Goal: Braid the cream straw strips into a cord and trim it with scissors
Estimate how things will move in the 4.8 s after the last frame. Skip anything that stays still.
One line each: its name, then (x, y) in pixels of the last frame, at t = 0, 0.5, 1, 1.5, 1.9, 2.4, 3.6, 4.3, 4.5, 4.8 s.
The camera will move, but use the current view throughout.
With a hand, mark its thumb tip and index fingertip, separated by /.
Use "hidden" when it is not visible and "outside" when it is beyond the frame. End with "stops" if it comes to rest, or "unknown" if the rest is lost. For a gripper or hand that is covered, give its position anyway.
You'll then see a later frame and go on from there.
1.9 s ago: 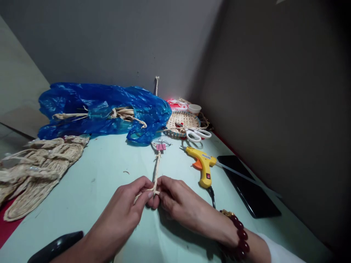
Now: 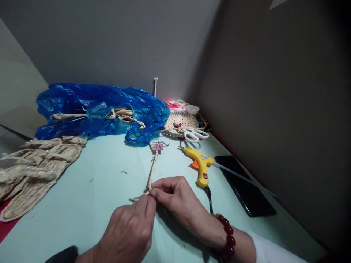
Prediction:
left hand: (146, 210)/(155, 209) (159, 186)/(157, 196) (157, 193)/(152, 204) (157, 192)/(157, 199) (154, 191)/(154, 193) (152, 194)/(151, 185) (146, 210)/(152, 218) (157, 189)/(153, 193) (156, 192)/(150, 202) (157, 193)/(147, 205)
right hand: (150, 193)/(153, 201) (151, 189)/(145, 200) (158, 198)/(161, 211) (154, 222)/(153, 229) (153, 192)/(150, 190) (151, 197)/(153, 215) (152, 197)/(153, 214) (154, 195)/(150, 212) (157, 200)/(164, 216) (159, 196)/(168, 211)

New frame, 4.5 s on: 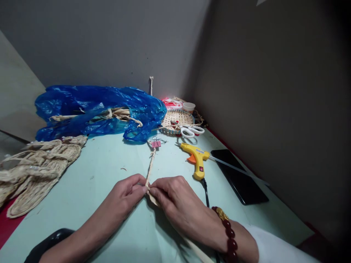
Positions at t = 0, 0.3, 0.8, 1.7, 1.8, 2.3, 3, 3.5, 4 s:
left hand: (153, 185)/(148, 195) (154, 186)/(145, 197) (151, 189)/(145, 200) (152, 190)/(152, 200) (151, 190)/(151, 205) (141, 197)/(137, 217) (144, 185)/(145, 192) (154, 191)/(153, 194) (149, 194)/(143, 209)
right hand: (155, 192)/(161, 206) (156, 189)/(165, 202) (154, 214)/(149, 214) (148, 192)/(149, 194) (150, 191)/(150, 203) (149, 189)/(150, 208) (148, 193)/(144, 207) (153, 197)/(150, 197) (153, 196)/(152, 208)

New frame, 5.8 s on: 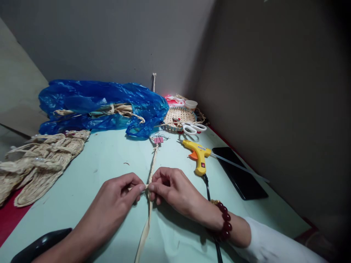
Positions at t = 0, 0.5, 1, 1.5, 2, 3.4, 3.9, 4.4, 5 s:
braided cream straw cord: (152, 167) (152, 166) (154, 163) (154, 160) (154, 163) hidden hidden (141, 157) (136, 147)
left hand: (146, 182)/(143, 196) (151, 199)/(156, 199) (148, 185)/(150, 186) (158, 181)/(150, 191) (152, 182)/(144, 191) unknown
right hand: (150, 185)/(152, 190) (151, 186)/(153, 186) (147, 185)/(155, 185) (156, 186)/(155, 183) (160, 193)/(157, 186) (160, 137)/(160, 138) (162, 140)/(162, 139) stops

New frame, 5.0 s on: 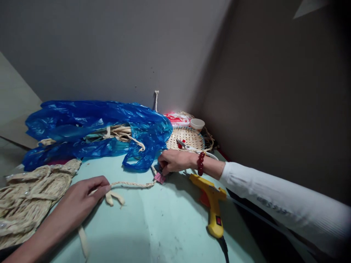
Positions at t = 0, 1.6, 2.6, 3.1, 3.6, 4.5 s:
braided cream straw cord: (133, 186) (133, 181) (159, 166) (160, 166) (159, 159) (161, 158)
left hand: (113, 185)/(108, 198) (110, 182)/(109, 185) (149, 174)/(149, 182) (151, 174)/(148, 183) (153, 177)/(148, 185) (149, 185)/(147, 192)
right hand: (164, 176)/(165, 173) (164, 173)/(160, 169) (167, 169)/(166, 160) (165, 171)/(166, 161) (164, 173)/(166, 161) (164, 157)/(163, 151)

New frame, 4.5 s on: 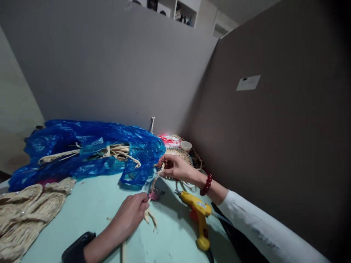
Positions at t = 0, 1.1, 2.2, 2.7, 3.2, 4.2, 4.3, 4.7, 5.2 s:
braided cream straw cord: (157, 175) (168, 151) (180, 95) (116, 184) (114, 189) stops
single cream straw strip: hidden hidden hidden hidden hidden (131, 160) (134, 154) (155, 147) (135, 151)
left hand: (145, 202)/(144, 209) (150, 201)/(144, 210) (147, 201)/(148, 209) (146, 202)/(147, 211) (147, 204)/(149, 210) (147, 207)/(151, 208) (146, 206)/(151, 206) (145, 209)/(151, 211) (147, 208)/(153, 203)
right hand: (160, 174)/(159, 169) (177, 115)/(183, 115) outside/(213, 14) (158, 158)/(153, 149) (147, 181)/(151, 180) (136, 167)/(140, 164) (139, 161)/(143, 158) (165, 148)/(169, 155) (139, 152)/(139, 147)

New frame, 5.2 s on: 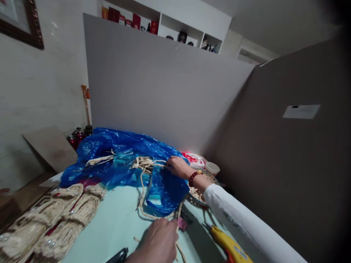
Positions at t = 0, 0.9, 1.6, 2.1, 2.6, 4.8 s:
braided cream straw cord: (141, 205) (219, 148) (200, 162) (181, 204) (181, 205) (179, 212)
bundle of cream straw strips: (138, 162) (138, 162) (138, 162) (138, 162) (138, 162) (132, 158)
single cream straw strip: (159, 164) (210, 134) (209, 148) (135, 151) (163, 176) hidden
left hand: (172, 235)/(177, 230) (171, 235)/(175, 233) (171, 237)/(178, 233) (181, 241)/(179, 230) (172, 236)/(179, 230) (176, 238)/(183, 238)
right hand: (165, 167)/(165, 162) (216, 145)/(218, 144) (202, 155)/(203, 155) (137, 171)/(138, 174) (182, 176)/(182, 173) (147, 154)/(148, 149)

